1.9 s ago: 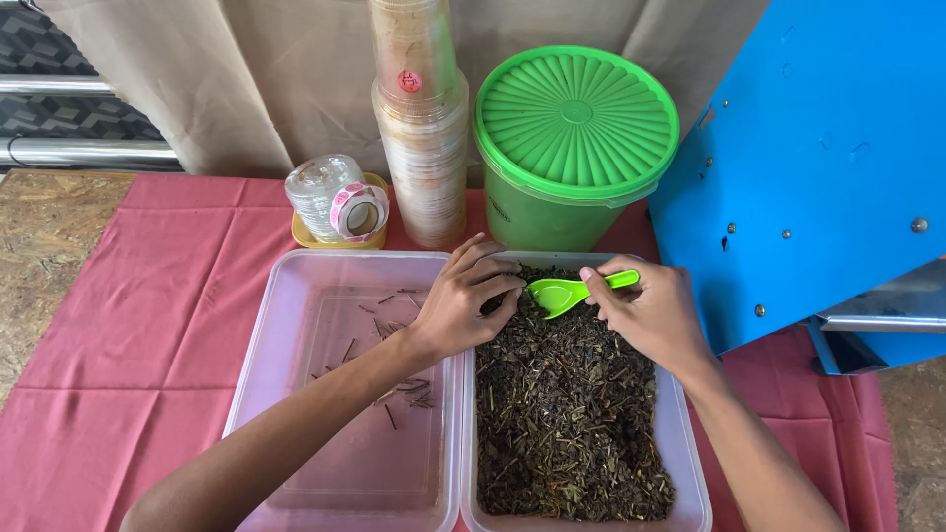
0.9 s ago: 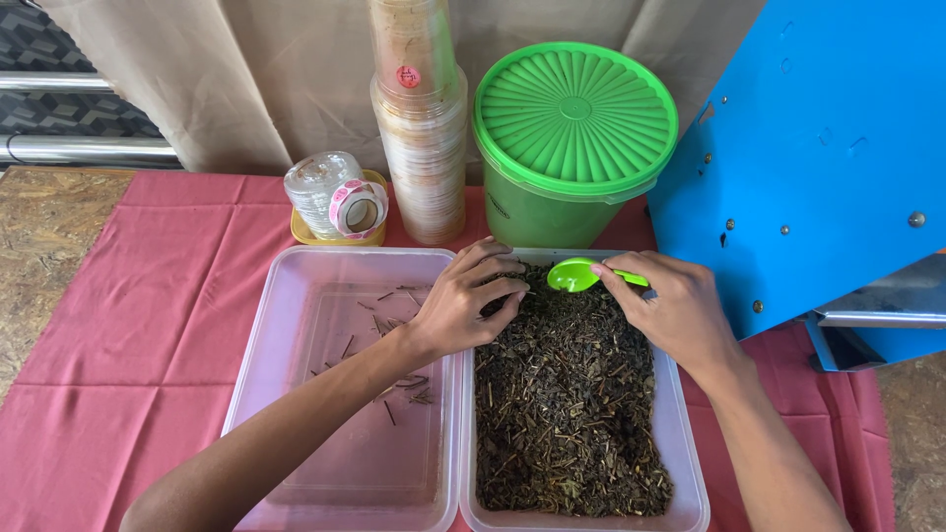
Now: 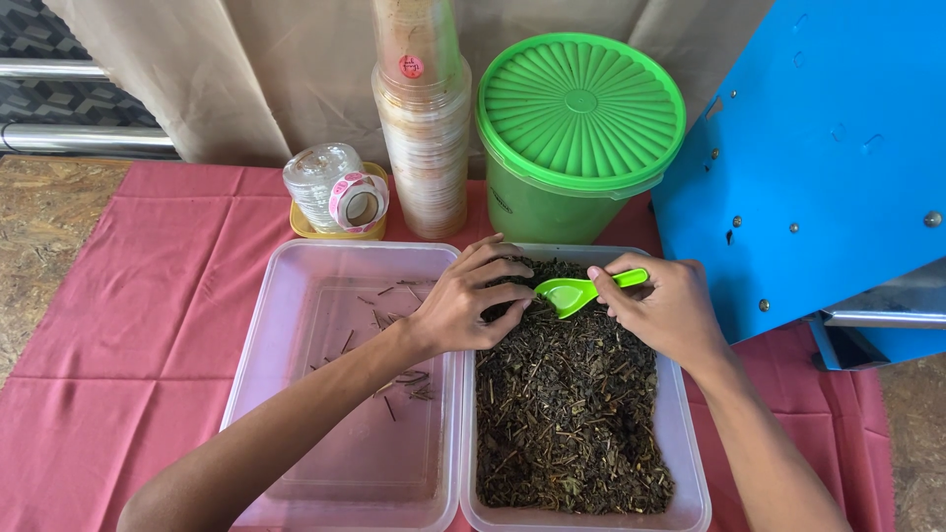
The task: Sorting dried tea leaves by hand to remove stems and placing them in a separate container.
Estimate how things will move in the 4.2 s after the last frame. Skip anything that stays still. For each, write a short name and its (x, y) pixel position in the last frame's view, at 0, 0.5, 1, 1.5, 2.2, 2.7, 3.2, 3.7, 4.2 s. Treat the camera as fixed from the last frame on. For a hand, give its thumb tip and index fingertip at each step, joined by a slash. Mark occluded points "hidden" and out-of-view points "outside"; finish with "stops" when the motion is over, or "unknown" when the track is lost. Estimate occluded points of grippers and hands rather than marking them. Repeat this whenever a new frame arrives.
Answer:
green plastic spoon: (582, 293) (582, 275) (597, 309) (569, 300) (586, 295) (584, 298) (572, 307) (588, 295) (593, 291)
left hand: (531, 300)/(531, 299) (531, 305)/(531, 305) (527, 300)/(525, 300) (526, 297)/(526, 296) (525, 298)/(539, 294) (522, 304)/(536, 300) (509, 305)/(538, 296) (510, 306)/(537, 285) (543, 333)/(548, 288)
right hand: (598, 278)/(598, 289) (596, 265)/(592, 274) (616, 289)/(626, 316) (584, 290)/(584, 304) (603, 282)/(604, 291) (594, 283)/(594, 293) (581, 291)/(581, 304) (598, 278)/(599, 287) (604, 270)/(609, 284)

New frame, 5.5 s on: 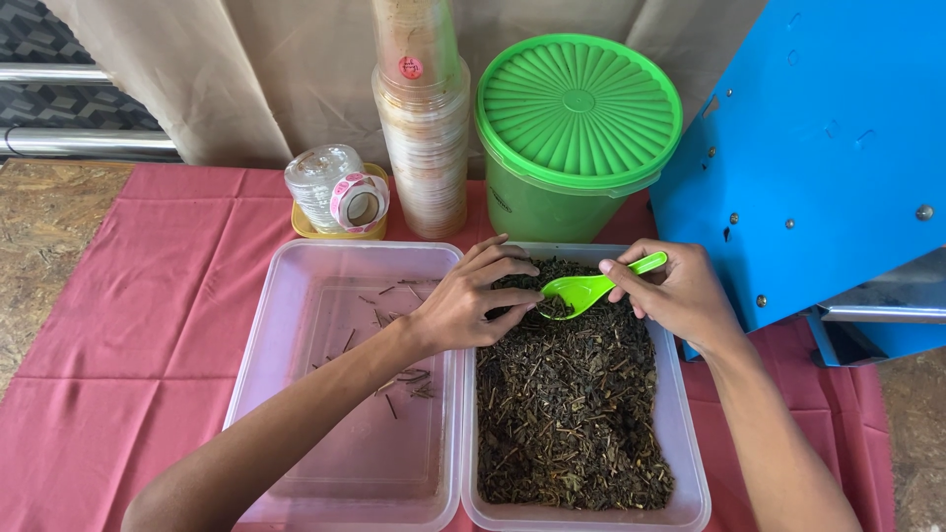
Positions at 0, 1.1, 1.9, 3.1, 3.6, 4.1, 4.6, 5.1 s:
green plastic spoon: (594, 287) (581, 312) (573, 298) (568, 304) (585, 282) stops
right hand: (601, 266)/(607, 280) (595, 286)/(599, 309) (592, 281)/(589, 297) (579, 282)/(574, 291) (600, 280)/(586, 273) (603, 276)/(596, 284) (602, 269)/(595, 276) (606, 266)/(599, 273)

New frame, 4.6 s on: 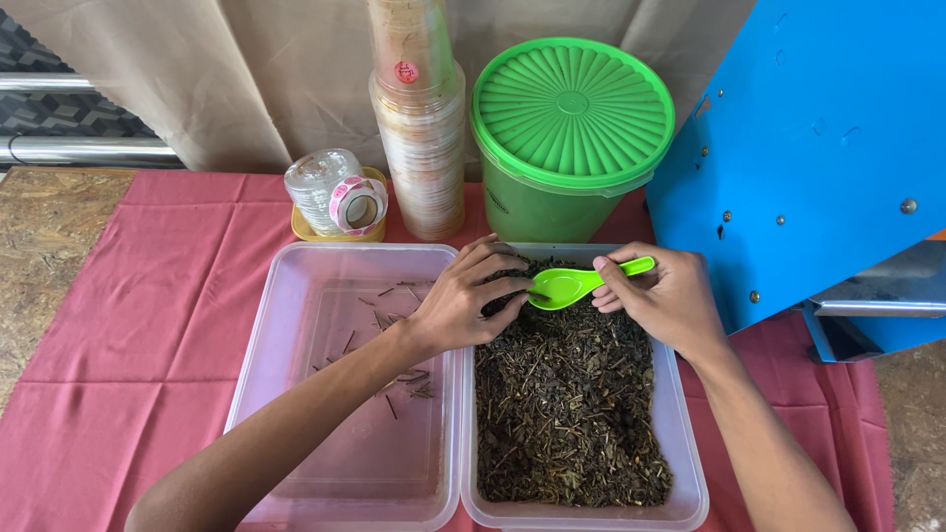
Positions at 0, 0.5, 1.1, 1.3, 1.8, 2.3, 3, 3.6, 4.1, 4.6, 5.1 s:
green plastic spoon: (582, 282) (584, 281) (583, 282) (583, 281) (585, 279) (578, 279) (499, 318) (528, 310) (588, 289) (632, 323) (555, 331)
left hand: (528, 293)/(532, 287) (528, 297)/(529, 296) (526, 295)/(531, 294) (527, 297)/(531, 294) (528, 291)/(531, 290) (528, 292)/(526, 287) (396, 341)/(403, 327) (434, 341)/(442, 330) (451, 308)/(470, 300) (503, 295)/(521, 291) (514, 249)/(533, 254)
right hand: (597, 268)/(591, 275) (601, 265)/(594, 272) (599, 268)/(592, 275) (598, 267)/(593, 275) (600, 267)/(593, 273) (593, 270)/(587, 280) (523, 344)/(512, 308) (551, 308)/(538, 304) (613, 280)/(597, 285) (642, 296)/(648, 325) (576, 324)/(558, 330)

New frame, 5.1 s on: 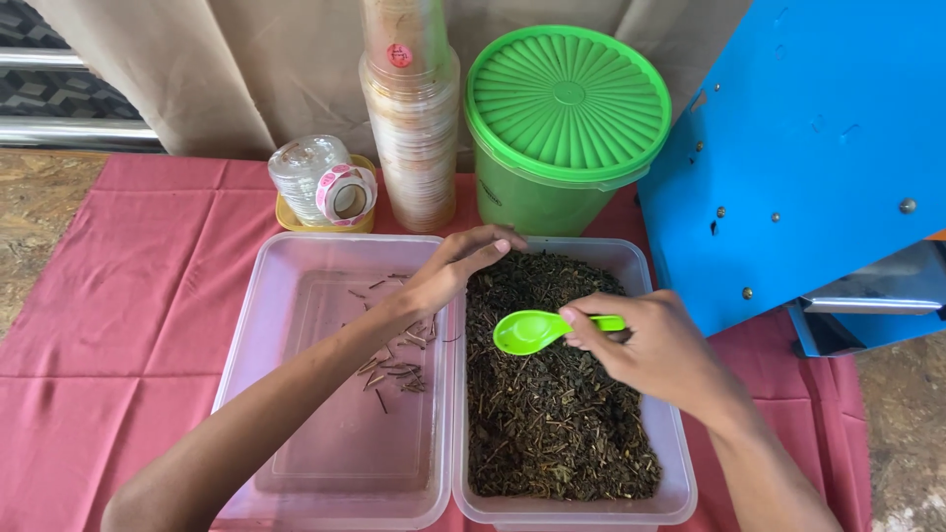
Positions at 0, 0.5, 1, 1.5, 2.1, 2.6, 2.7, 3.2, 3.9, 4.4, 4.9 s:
green plastic spoon: (550, 328) (499, 320) (495, 332) (485, 340) (565, 369) (581, 357) (594, 348) (506, 325) (603, 299) (616, 278) (636, 262)
left hand: (508, 243)/(527, 249) (509, 250)/(528, 252) (513, 255)/(529, 256) (513, 257)/(527, 261) (517, 267)/(521, 267) (472, 249)/(486, 235) (480, 250)/(487, 236) (472, 254)/(477, 239) (471, 254)/(472, 242) stops
right hand: (571, 321)/(552, 327) (541, 330)/(512, 316) (527, 346)/(503, 333) (522, 352)/(494, 337) (585, 374)/(560, 354) (592, 373)/(566, 341) (602, 361)/(583, 331) (537, 346)/(499, 312) (619, 319)/(594, 278) (630, 287)/(624, 269) (654, 258)/(651, 249)

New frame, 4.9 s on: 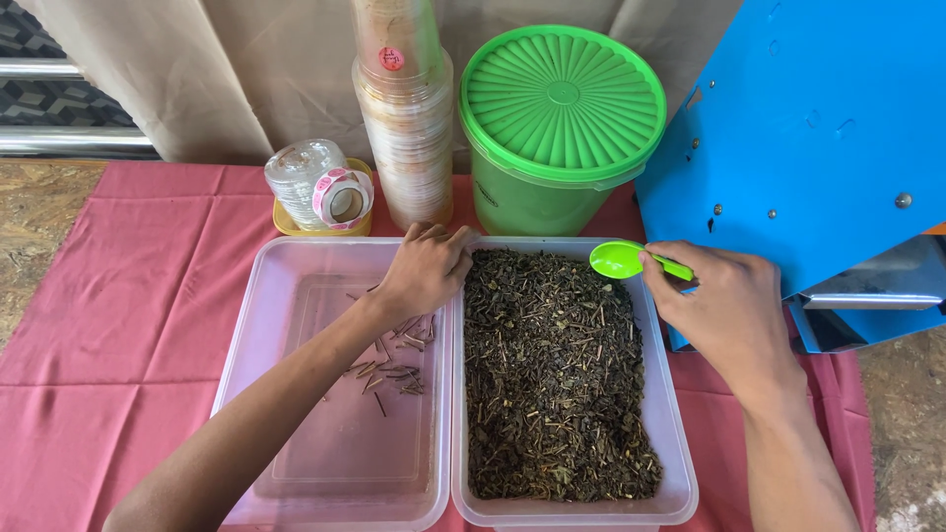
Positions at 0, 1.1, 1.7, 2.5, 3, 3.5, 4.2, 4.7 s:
green plastic spoon: (633, 262) (607, 281) (590, 294) (590, 300) (615, 272) (617, 259) stops
right hand: (650, 257)/(647, 248) (590, 273)/(620, 310) (578, 283)/(594, 312) (581, 283)/(579, 310) (641, 229)/(627, 255) (658, 221)/(638, 245) stops

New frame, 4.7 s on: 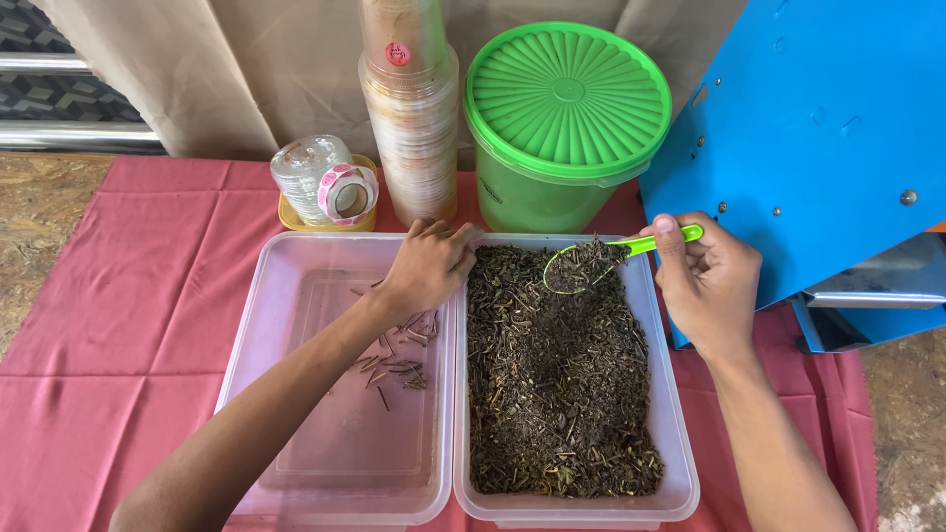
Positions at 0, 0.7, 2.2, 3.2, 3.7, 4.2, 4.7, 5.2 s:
green plastic spoon: (622, 250) (623, 248) (621, 246) (611, 251) (588, 263) (589, 370) (592, 371) (592, 481)
right hand: (665, 221)/(644, 235) (667, 221)/(645, 234) (663, 229)/(647, 237) (653, 233)/(638, 240) (615, 257)/(604, 256) (614, 358)/(584, 354) (619, 382)/(612, 383) (602, 486)/(618, 476)

